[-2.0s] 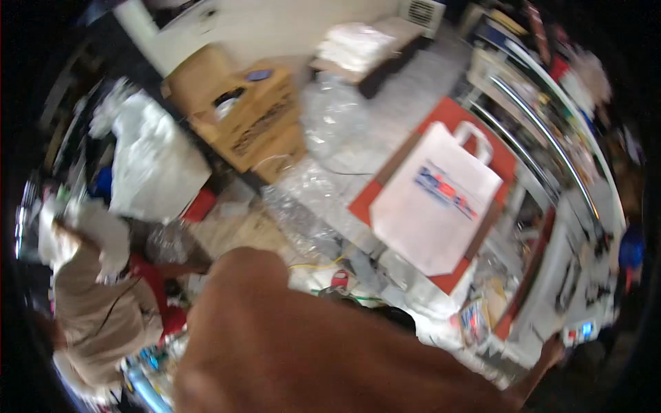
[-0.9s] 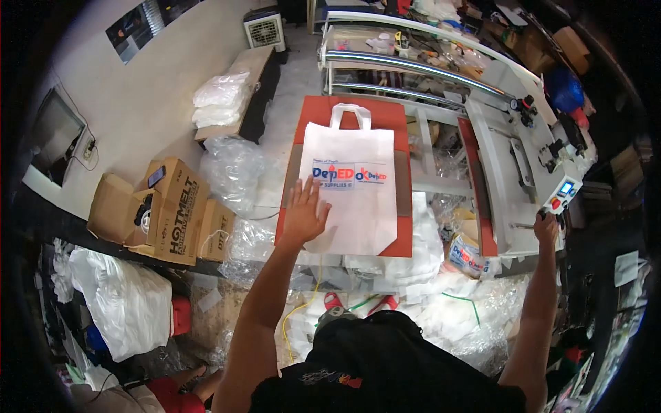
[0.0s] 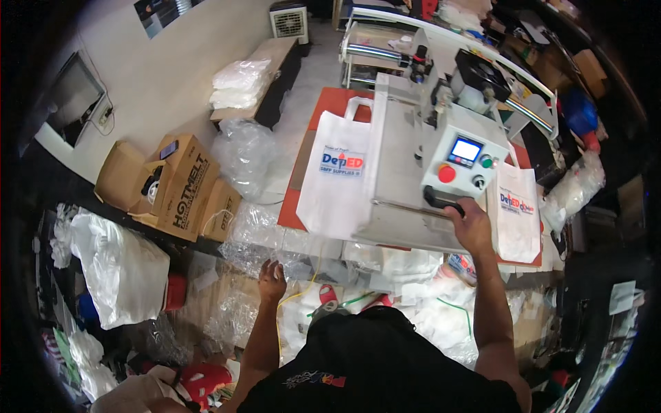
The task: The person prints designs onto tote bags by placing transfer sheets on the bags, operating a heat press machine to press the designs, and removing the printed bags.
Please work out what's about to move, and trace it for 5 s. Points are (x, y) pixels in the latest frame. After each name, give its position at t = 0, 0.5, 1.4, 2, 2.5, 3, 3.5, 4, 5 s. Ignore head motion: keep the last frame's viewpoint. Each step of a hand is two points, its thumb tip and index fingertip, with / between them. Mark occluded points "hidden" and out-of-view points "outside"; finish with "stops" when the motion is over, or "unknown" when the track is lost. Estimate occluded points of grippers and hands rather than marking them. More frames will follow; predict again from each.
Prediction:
sliding heat press head with control panel: (439, 150) (388, 140) (370, 132) (365, 127) (362, 132) stops
white tote bag: (398, 260) (398, 260) (398, 260) (398, 260) (398, 260) (398, 260) (400, 232) (410, 235) (566, 214)
DepED logo transfer sheet: (516, 203) (516, 203) (516, 203) (504, 202) (515, 206) (440, 289) hidden hidden hidden
left hand: (281, 267)/(276, 262) (294, 298)/(291, 298) (355, 259)/(351, 266) (368, 185)/(354, 187) (383, 289)/(379, 294) (361, 349)/(352, 353) (326, 400)/(324, 395) (333, 370)/(328, 369) (541, 178)/(543, 159)
right hand: (450, 211)/(460, 206) (403, 207)/(404, 189) (534, 217)/(538, 210) (521, 201)/(524, 194) (528, 205)/(528, 205) (442, 294)/(450, 292) (422, 256)/(433, 251) (425, 253)/(430, 250) (581, 211)/(579, 207)

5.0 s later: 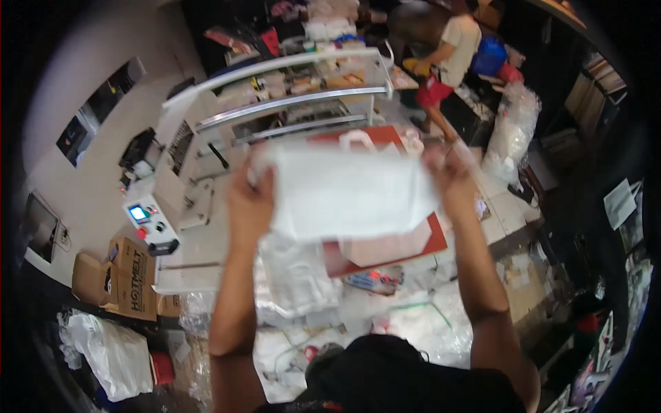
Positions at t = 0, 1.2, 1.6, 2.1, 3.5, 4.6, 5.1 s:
white tote bag: (349, 191) (377, 200) (377, 204) stops
left hand: (264, 176)/(253, 155) (372, 227)/(367, 208) (376, 227)/(370, 208) (377, 228)/(370, 209) (342, 254)/(331, 236) (335, 406)/(327, 401) (336, 375)/(331, 369)
right hand: (430, 164)/(433, 159) (395, 195)/(395, 185) (368, 169)/(370, 158) (364, 160)/(374, 149) (449, 298)/(455, 298) (382, 282)/(384, 275) (387, 279)/(388, 272)

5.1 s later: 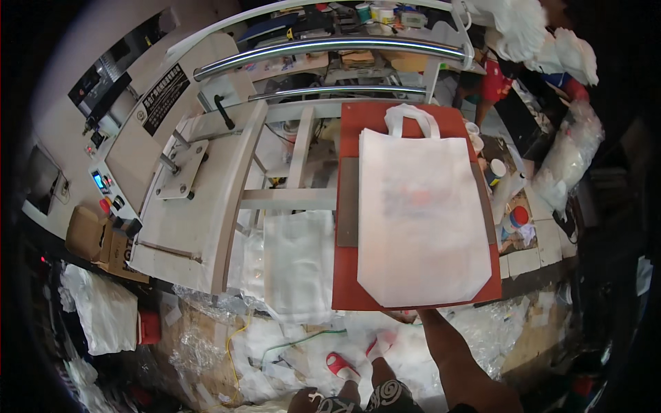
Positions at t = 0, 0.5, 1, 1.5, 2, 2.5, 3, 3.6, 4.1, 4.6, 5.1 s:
sliding heat press head with control panel: (160, 170) (160, 170) (160, 170) (160, 170) (160, 170) (160, 170) (160, 170) (161, 165) (207, 159) (372, 162) (450, 163)
DepED logo transfer sheet: hidden (390, 324) (404, 332) (391, 333) (414, 320) (440, 195) (431, 200) (431, 200) (431, 200) hidden hidden
left hand: (319, 397)/(315, 389) (366, 353)/(356, 338) (378, 329)/(375, 330) (360, 336)/(362, 331) (398, 315)/(401, 308) (372, 203)/(370, 202) (327, 223)/(318, 220) (153, 238)/(146, 226) (199, 260)/(192, 245) (239, 386)/(239, 386) (217, 368)/(218, 368)
right hand: (405, 295)/(408, 287) (401, 322)/(400, 315) (404, 320)/(404, 316) (409, 292)/(413, 286) (423, 307)/(429, 299) (461, 346)/(466, 343) (464, 331)/(467, 327) (487, 331)/(487, 332) (479, 247)/(483, 232) (330, 248)/(348, 236) (443, 237)/(450, 226)

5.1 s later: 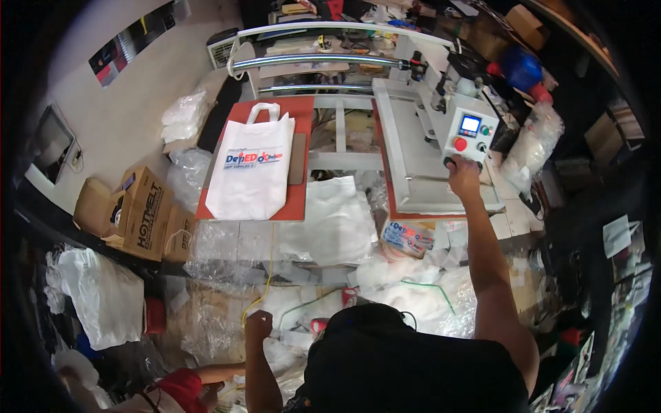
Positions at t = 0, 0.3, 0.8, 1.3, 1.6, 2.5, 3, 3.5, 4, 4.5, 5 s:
white tote bag: (336, 219) (336, 219) (336, 219) (336, 219) (336, 219) (336, 219) (324, 218) (328, 210) (308, 234) (192, 95) (242, 168)
DepED logo transfer sheet: (253, 159) (253, 159) (252, 162) (271, 162) (265, 166) hidden hidden hidden hidden hidden hidden
left hand: (268, 317)/(267, 318) (264, 335)/(263, 336) (276, 373)/(275, 376) (217, 336)/(218, 339) (223, 332)/(224, 336) (233, 314)/(234, 314) (263, 319)/(261, 319) (291, 274)/(286, 271) (277, 239)/(274, 224) (174, 131)/(171, 114) (215, 192)/(216, 181)
right hand: (449, 165)/(452, 160) (389, 170)/(390, 163) (284, 152)/(286, 146) (302, 153)/(306, 150) (299, 153)/(301, 152) (365, 266)/(375, 267) (355, 239)/(368, 236) (348, 240)/(355, 235) (365, 228)/(377, 203) (290, 105)/(297, 88) (282, 178)/(283, 172)

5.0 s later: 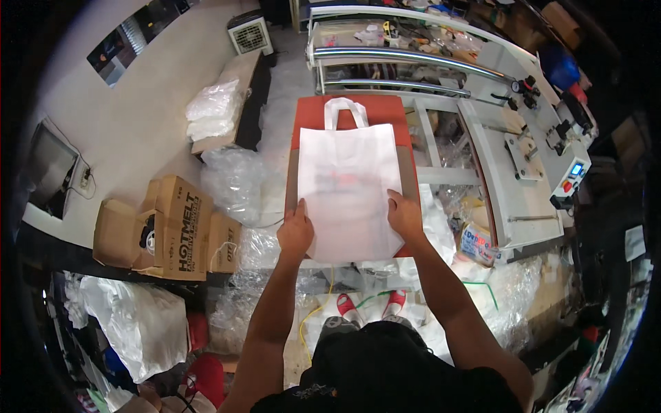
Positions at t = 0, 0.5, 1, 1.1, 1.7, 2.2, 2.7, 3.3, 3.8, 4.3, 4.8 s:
DepED logo transfer sheet: (476, 244) (476, 244) (476, 244) (476, 244) (476, 244) (476, 244) (476, 244) (476, 244) (467, 239) (462, 237) (466, 265)
left hand: (305, 217)/(303, 202) (341, 208)/(341, 189) (348, 210)/(347, 190) (350, 209)/(348, 189) (356, 209)/(346, 187) (345, 205)/(339, 185) (374, 202)/(376, 177) (351, 195)/(371, 161) unknown
right hand: (391, 201)/(391, 191) (373, 176)/(375, 160) (337, 127)/(359, 113) (340, 125)/(364, 108) (368, 172)/(372, 155) (383, 190)/(383, 169) (409, 214)/(420, 188) (479, 251)/(484, 240) (473, 239)/(465, 229) (477, 245)/(479, 241) (465, 275)/(471, 239)

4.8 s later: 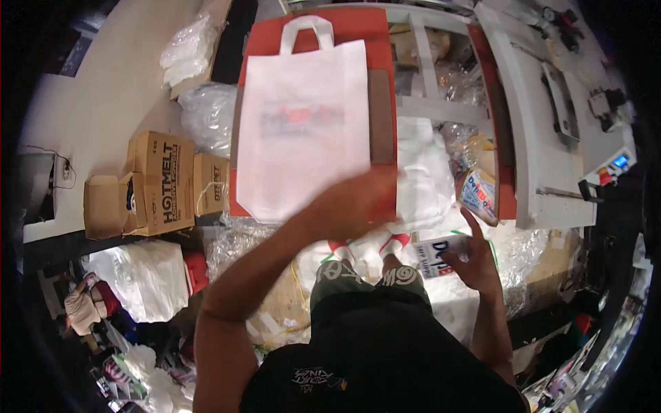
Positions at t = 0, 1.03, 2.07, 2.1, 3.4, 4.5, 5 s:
sliding heat press head with control panel: (568, 124) (568, 124) (501, 84) (501, 86) (290, 101) stops
DepED logo transfer sheet: hidden hidden (561, 155) (561, 155) (561, 155) (491, 283) hidden
DepED logo transfer sheet: (441, 256) (298, 122) (291, 130) (291, 130) hidden hidden hidden
left hand: (385, 213)/(394, 175) (252, 120)/(247, 111) (275, 277)/(274, 280) (281, 275)/(280, 278) (357, 338)/(351, 337) (393, 318)/(389, 319) (372, 351)/(369, 350)
right hand: (446, 256)/(462, 210) (467, 261)/(485, 255) (514, 190)/(531, 170) (514, 192)/(529, 174) (515, 220)/(522, 207) (498, 264)/(498, 260) (437, 188)/(448, 183)

